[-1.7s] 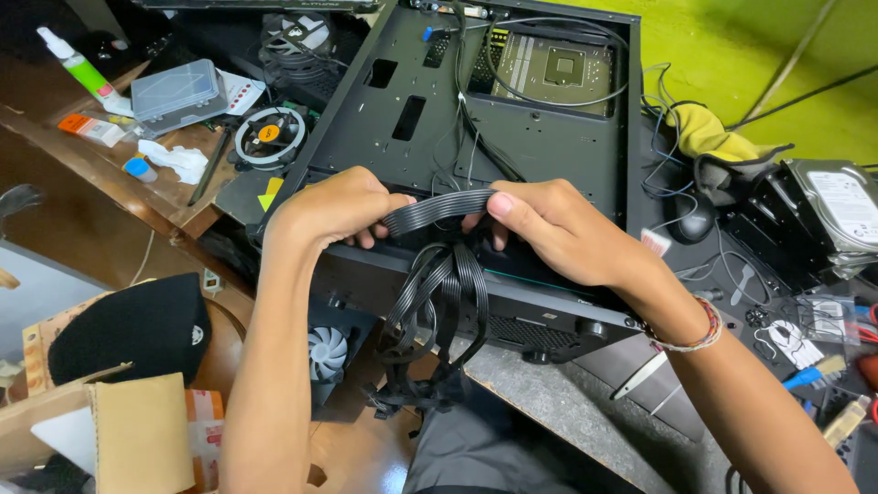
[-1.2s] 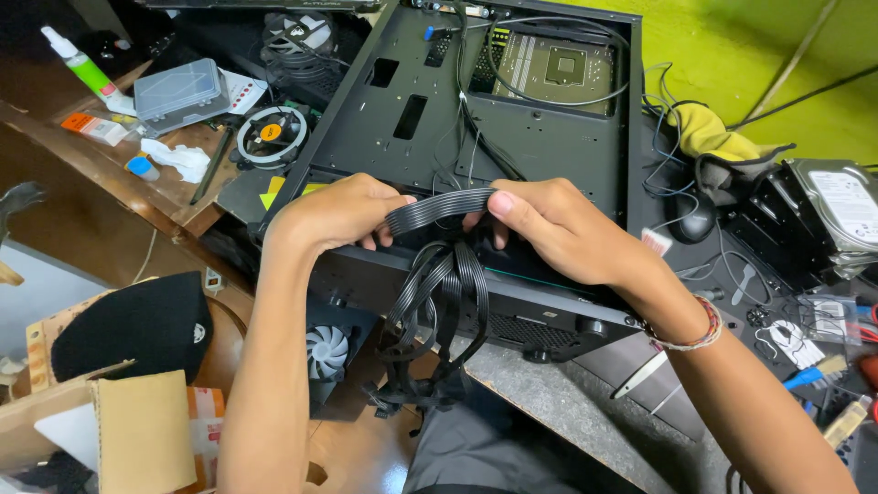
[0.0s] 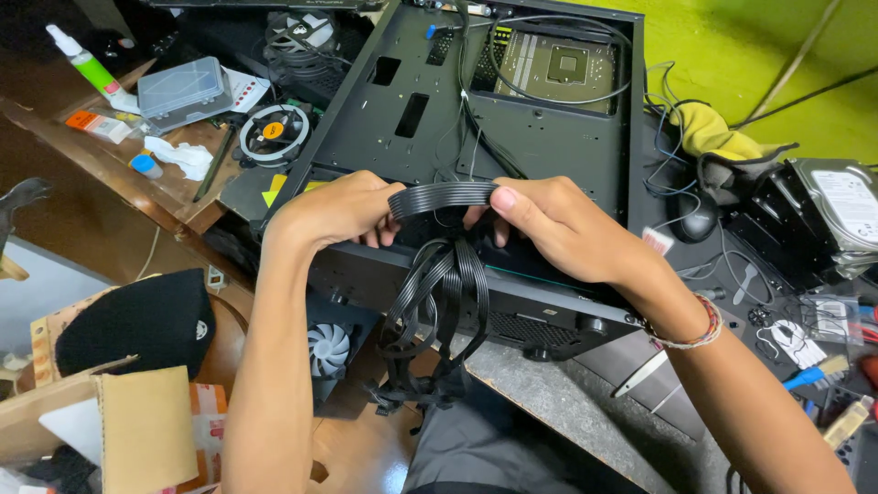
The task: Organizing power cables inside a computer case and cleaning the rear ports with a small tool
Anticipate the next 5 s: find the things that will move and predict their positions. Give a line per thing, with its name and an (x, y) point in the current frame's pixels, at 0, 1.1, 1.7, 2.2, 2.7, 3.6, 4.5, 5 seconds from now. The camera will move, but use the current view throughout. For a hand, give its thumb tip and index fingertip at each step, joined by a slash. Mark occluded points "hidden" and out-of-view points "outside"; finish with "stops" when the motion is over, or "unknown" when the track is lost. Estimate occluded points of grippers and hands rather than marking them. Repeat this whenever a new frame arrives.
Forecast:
flat black ribbon power cable: (442, 195) (428, 172) (446, 89) (411, 121) (414, 105) (405, 147) stops
left hand: (420, 192)/(396, 235) (396, 172)/(390, 216) (326, 137)/(351, 185) (307, 127)/(304, 141) (274, 139)/(319, 148) (588, 244)/(536, 265) (634, 274)/(550, 305) (597, 247)/(561, 277)
right hand: (497, 188)/(473, 225) (505, 186)/(468, 225) (508, 177)/(460, 220) (503, 183)/(464, 226) (472, 228)/(464, 223) (521, 165)/(536, 187) (714, 272)/(738, 281) (637, 359)/(648, 380)

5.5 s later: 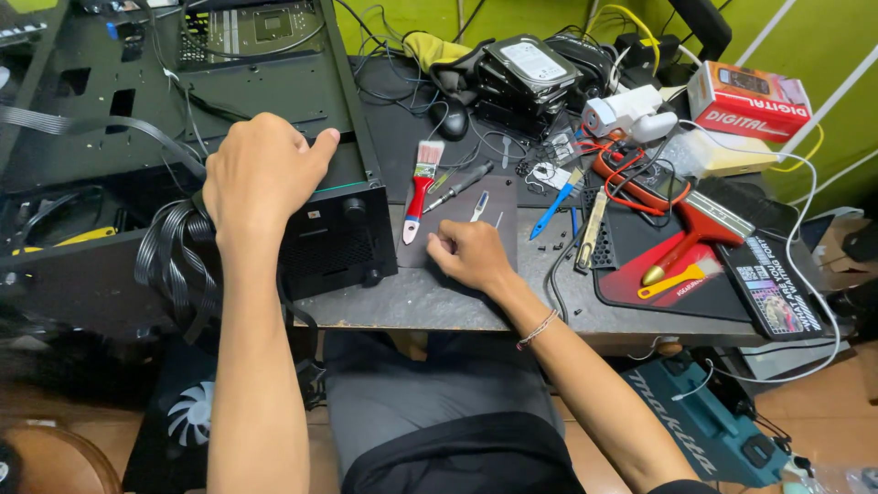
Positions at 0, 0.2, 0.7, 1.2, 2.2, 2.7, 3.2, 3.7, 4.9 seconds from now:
white toothbrush: (480, 207) (480, 207) (480, 207) (480, 207) (480, 207) (455, 212) (438, 241) (383, 213) (399, 232)
left hand: (324, 137)/(294, 186) (323, 138)/(292, 188) (321, 136)/(294, 184) (320, 138)/(294, 185) (422, 268)/(404, 259) (425, 267)/(421, 266) (349, 220)/(304, 179) (343, 219)/(308, 181) (335, 217)/(312, 181)
right hand: (429, 239)/(450, 252) (428, 241)/(450, 253) (426, 243)/(449, 253) (425, 243)/(448, 253) (430, 233)/(449, 243) (463, 246)/(460, 216) (464, 241)/(444, 239) (406, 224)/(402, 236) (419, 235)/(415, 250)

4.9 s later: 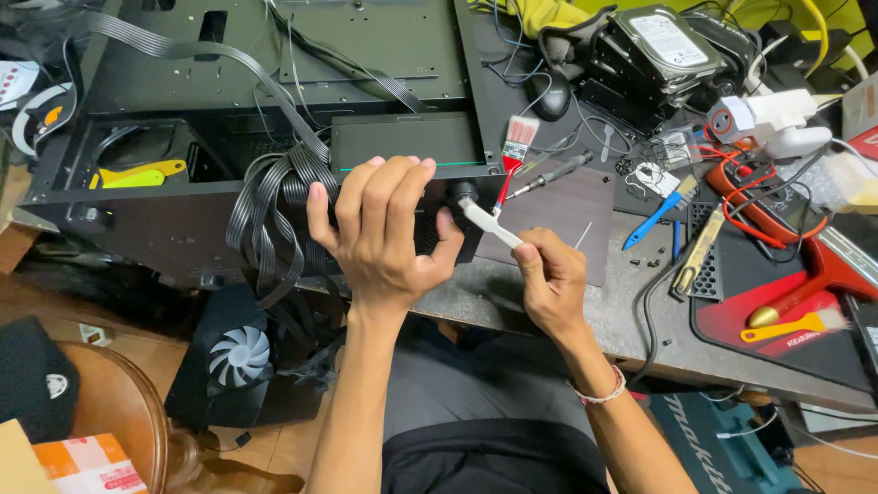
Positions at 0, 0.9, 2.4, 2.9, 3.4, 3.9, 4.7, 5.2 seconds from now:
white toothbrush: (494, 228) (467, 216) (525, 206) (509, 190) (499, 220) (495, 208) stops
left hand: (446, 210)/(431, 165) (473, 235)/(434, 166) (493, 239)/(426, 171) (488, 227)/(426, 170) (486, 231)/(424, 172) (481, 223)/(426, 172) (468, 213)/(427, 168) (467, 211)/(427, 169)
right hand: (523, 239)/(512, 254) (512, 223)/(510, 237) (566, 205)/(568, 214) (555, 200)/(559, 224) (542, 225)/(544, 242) (539, 216)/(539, 232) (538, 213)/(541, 224) (545, 214)/(549, 228)

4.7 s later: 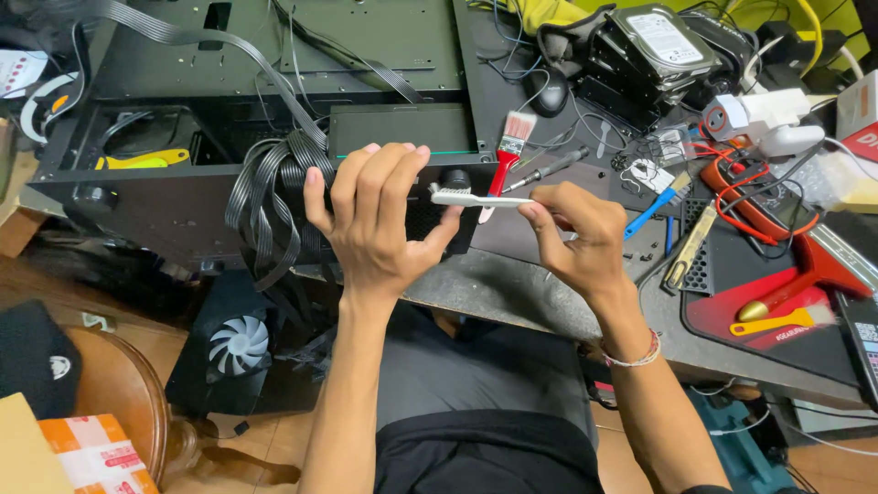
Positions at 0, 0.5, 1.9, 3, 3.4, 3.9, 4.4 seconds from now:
white toothbrush: (480, 200) (487, 199) (469, 254) (473, 261) (461, 257) stops
left hand: (458, 197)/(420, 153) (458, 196)/(420, 154) (452, 309)/(439, 294) (453, 310)/(443, 297) stops
right hand: (529, 200)/(531, 211) (535, 201)/(539, 215) (505, 256)/(505, 253) (506, 254)/(509, 255) (495, 256)/(494, 255) (498, 257)/(498, 257) (498, 252)/(501, 251)

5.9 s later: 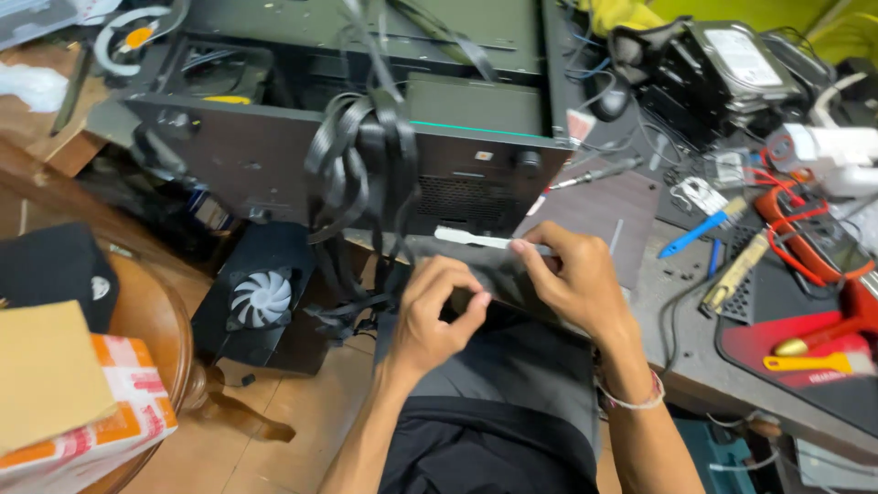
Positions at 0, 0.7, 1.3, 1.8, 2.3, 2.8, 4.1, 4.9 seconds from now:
white toothbrush: (487, 242) (241, 277) (229, 244) (247, 249) (245, 248) (245, 243) (246, 239) (285, 237)
left hand: (487, 291)/(478, 292) (230, 252)/(253, 244) (232, 244)/(221, 219) (252, 239)/(246, 236) (253, 236)/(248, 235) (254, 234)/(248, 232) (246, 241)/(244, 237) (287, 230)/(283, 226)
right hand: (517, 246)/(519, 252) (267, 324)/(271, 313) (420, 248)/(416, 245) (396, 245)/(386, 246) stops

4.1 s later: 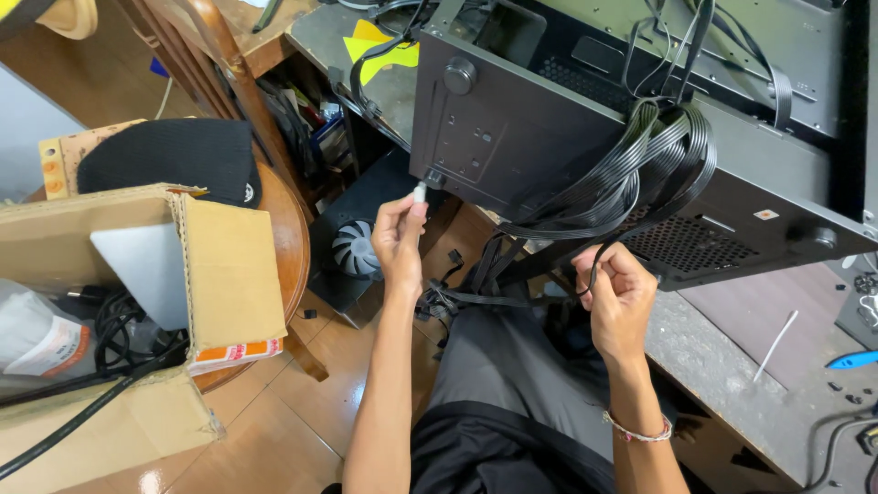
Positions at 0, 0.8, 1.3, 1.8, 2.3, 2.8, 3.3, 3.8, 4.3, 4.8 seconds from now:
white toothbrush: (416, 203) (461, 216) (418, 198) (417, 200) (436, 207) (467, 178) (477, 151) (470, 147) (470, 150) (464, 163)
left hand: (417, 206)/(413, 200) (465, 210)/(462, 205) (422, 199)/(415, 191) (418, 204)/(412, 195) (443, 204)/(439, 197) (476, 177)/(468, 163) (481, 156)/(476, 137) (467, 148)/(462, 131) (465, 155)/(463, 135) (462, 169)/(458, 154)

